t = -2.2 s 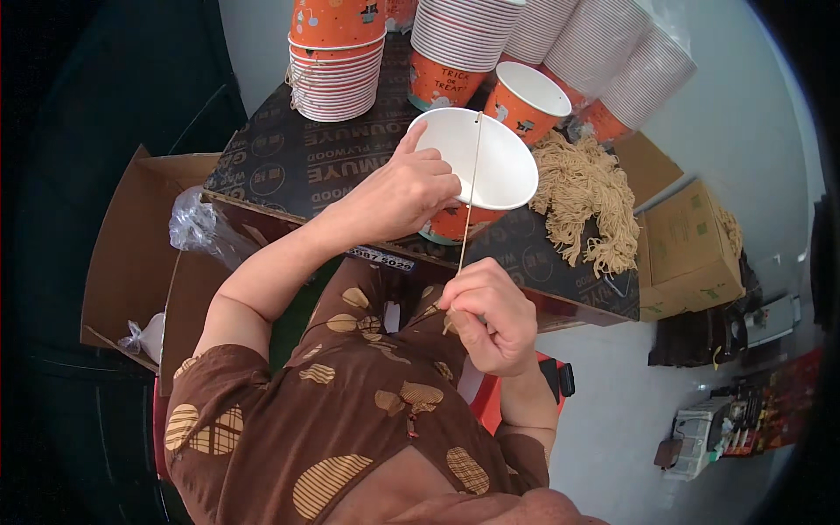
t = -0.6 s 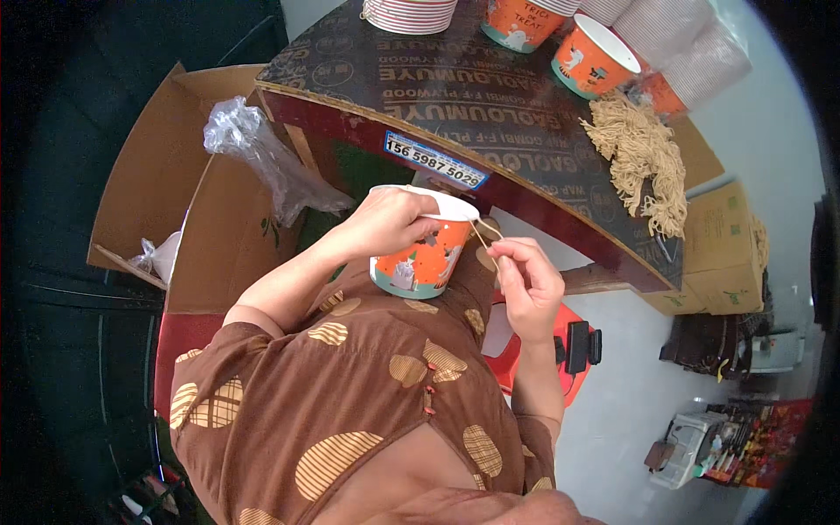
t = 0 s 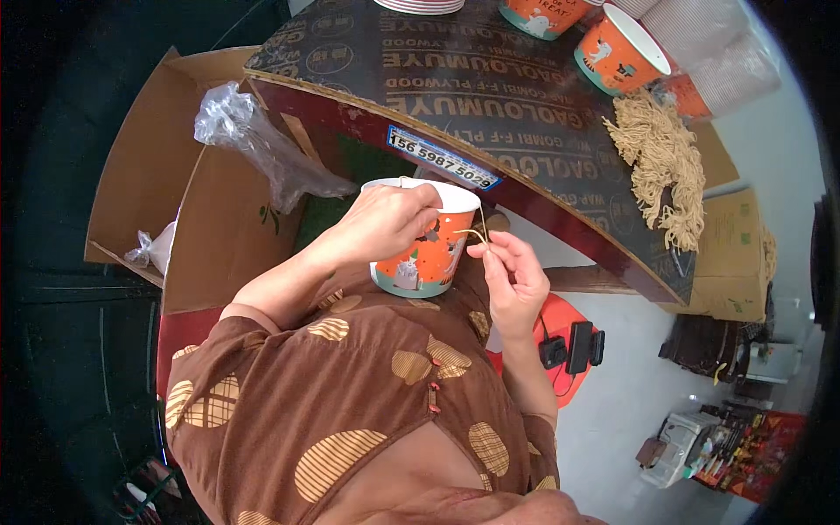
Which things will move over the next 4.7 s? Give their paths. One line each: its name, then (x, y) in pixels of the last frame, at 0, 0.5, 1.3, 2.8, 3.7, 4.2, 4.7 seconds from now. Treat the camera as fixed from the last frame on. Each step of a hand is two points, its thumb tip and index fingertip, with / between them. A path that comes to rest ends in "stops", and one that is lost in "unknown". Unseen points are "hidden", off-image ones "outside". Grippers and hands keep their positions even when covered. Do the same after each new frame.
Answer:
piece of tan twine: (480, 231) (455, 230) (450, 232) (449, 248) (447, 246) (449, 246) (455, 247)
right hand: (487, 253)/(491, 235) (467, 246)/(469, 228) (458, 239)/(461, 235) (452, 256)/(461, 267) (449, 250)/(456, 256) (452, 251)/(459, 257) (457, 252)/(464, 258)

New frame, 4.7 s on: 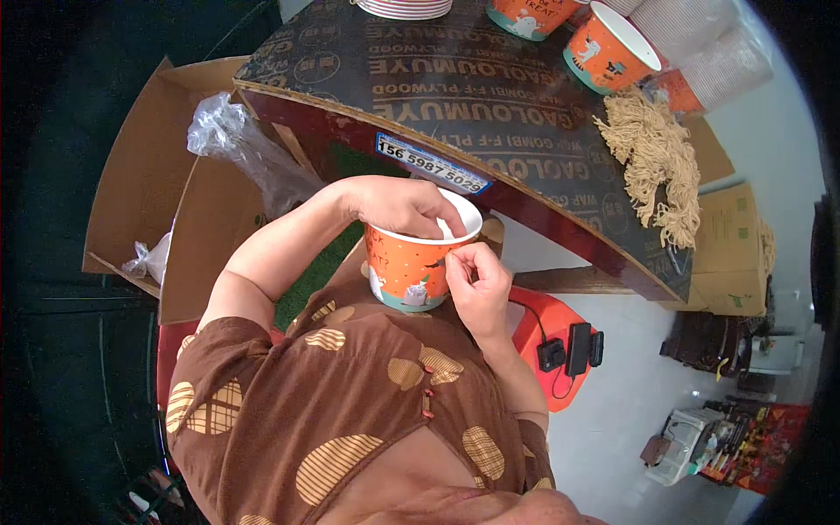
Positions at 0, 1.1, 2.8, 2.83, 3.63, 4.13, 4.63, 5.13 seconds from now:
left hand: (440, 241)/(453, 241) (450, 239)/(455, 247) (431, 244)/(454, 248) (429, 245)/(454, 249) (425, 253)/(452, 253) (431, 265)/(451, 258) (422, 262)/(449, 256) (443, 257)/(446, 259)
right hand: (449, 257)/(456, 262) (459, 257)/(462, 258) (465, 264)/(462, 272) (464, 263)/(462, 271) (463, 260)/(461, 269) (458, 263)/(462, 268) stops

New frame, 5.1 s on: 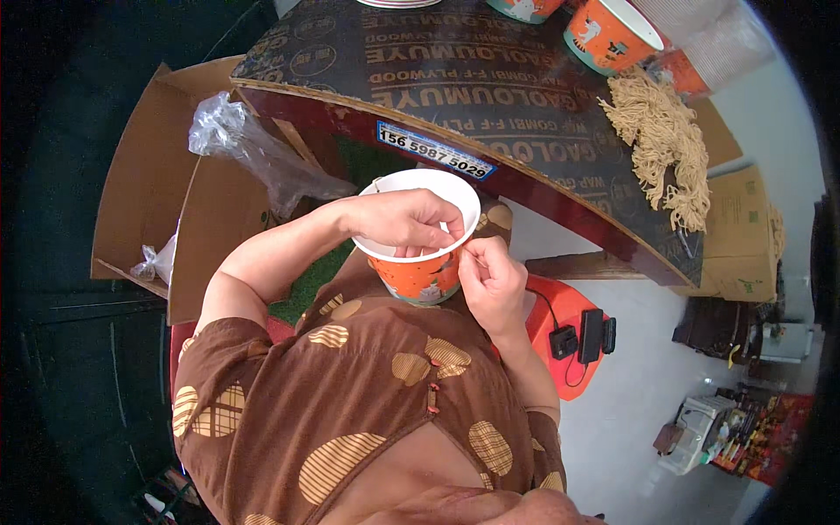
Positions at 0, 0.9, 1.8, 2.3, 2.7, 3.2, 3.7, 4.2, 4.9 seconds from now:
piece of tan twine: (459, 247) (486, 239) (487, 209) (483, 221) (478, 192) (466, 217) (479, 239) (473, 242) (462, 239)
left hand: (450, 245)/(454, 247) (454, 246)/(451, 245) (487, 239)/(481, 240) (472, 239)/(477, 240) (472, 243)/(479, 243) (480, 248)/(479, 252) (479, 245)/(475, 247) stops
right hand: (463, 253)/(469, 254) (503, 206)/(495, 203) (505, 213)/(492, 214) (499, 211)/(494, 207) (499, 200)/(492, 191) (481, 198)/(468, 171) (493, 249)/(492, 239) (484, 243)/(489, 244) (466, 254)/(475, 251)

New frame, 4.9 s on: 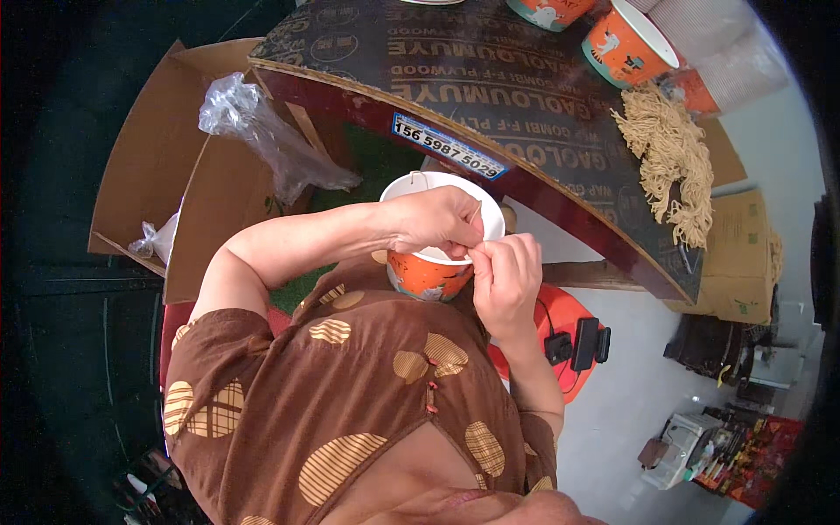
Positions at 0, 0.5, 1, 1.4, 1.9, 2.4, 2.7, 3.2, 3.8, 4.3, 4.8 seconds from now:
left hand: (479, 243)/(475, 244) (468, 254)/(472, 247) (471, 250)/(476, 238) (468, 241)/(471, 235) (467, 241)/(464, 233) (469, 242)/(469, 234) (468, 241)/(472, 233) (472, 241)/(472, 236) (472, 228)/(465, 234) (472, 217)/(463, 229) (482, 216)/(476, 222)
right hand: (472, 251)/(482, 249) (479, 255)/(485, 254) (487, 239)/(489, 237) (484, 243)/(481, 238) (479, 245)/(479, 241) (482, 243)/(480, 240) (478, 244)/(477, 240) (486, 244)/(492, 243) (496, 258)/(501, 255) (490, 273)/(494, 270) (486, 267)/(492, 264)

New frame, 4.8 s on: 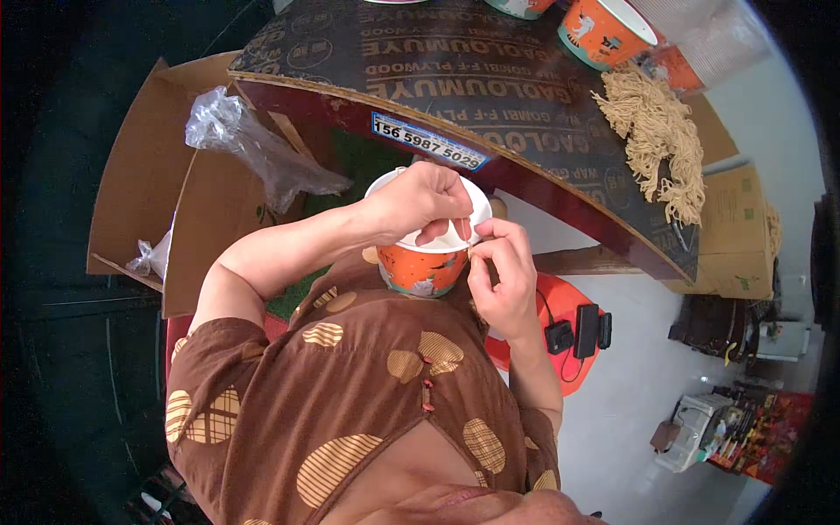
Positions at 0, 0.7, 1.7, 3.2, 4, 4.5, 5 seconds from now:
orange Halloween paper bucket: (425, 236) (431, 235) (400, 230) (400, 228) stops
piece of tan twine: (466, 236) (468, 239) (446, 242) (446, 221) (446, 224) (442, 235) (439, 239)
left hand: (467, 208)/(461, 214) (463, 206)/(457, 214) (454, 215)/(450, 222) (421, 242)/(424, 236) (428, 240)/(425, 234) (432, 234)/(434, 229) (429, 244)/(434, 231)
right hand: (475, 259)/(480, 255) (487, 260)/(494, 259) (461, 250)/(464, 250) (448, 238)/(451, 234) (445, 246)/(448, 240) (448, 243)/(447, 240) (448, 239)/(447, 241)

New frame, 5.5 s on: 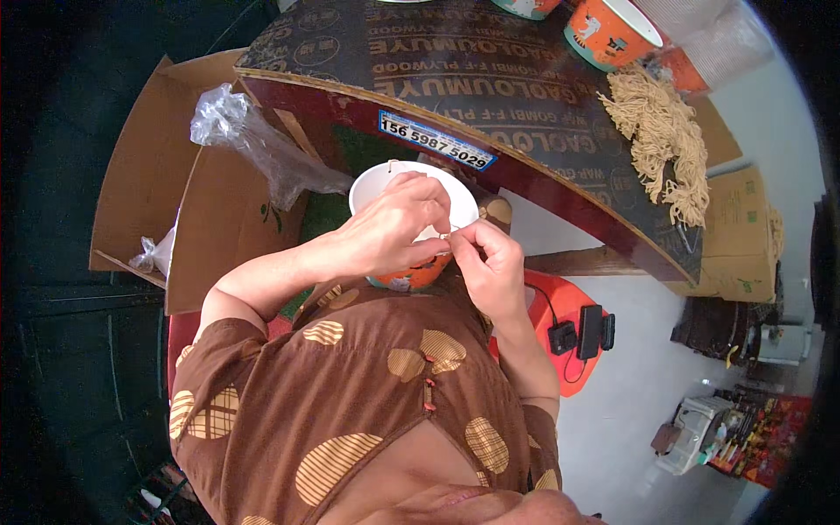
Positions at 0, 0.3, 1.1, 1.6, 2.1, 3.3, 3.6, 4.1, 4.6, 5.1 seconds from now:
orange Halloween paper bucket: (412, 227) (414, 227) (416, 226) (415, 226) (417, 226) (228, 64) hidden hidden hidden outside
piece of tan twine: (446, 235) (453, 232) (466, 230) (473, 222) (472, 217) (154, 64) (213, 1) hidden hidden hidden
left hand: (440, 250)/(439, 232) (442, 248)/(440, 237) (436, 253)/(432, 248) (432, 257)/(431, 255) (431, 255)/(428, 254) (162, 119)/(172, 123) (149, 3)/outside unknown
right hand: (453, 238)/(454, 243) (455, 240)/(456, 245) (476, 234)/(480, 233) (483, 230)/(487, 231) (478, 227)/(484, 231) (562, 207)/(562, 193) (618, 170)/(608, 165) (589, 167)/(583, 166) (586, 172)/(581, 171) (586, 174)/(581, 174)

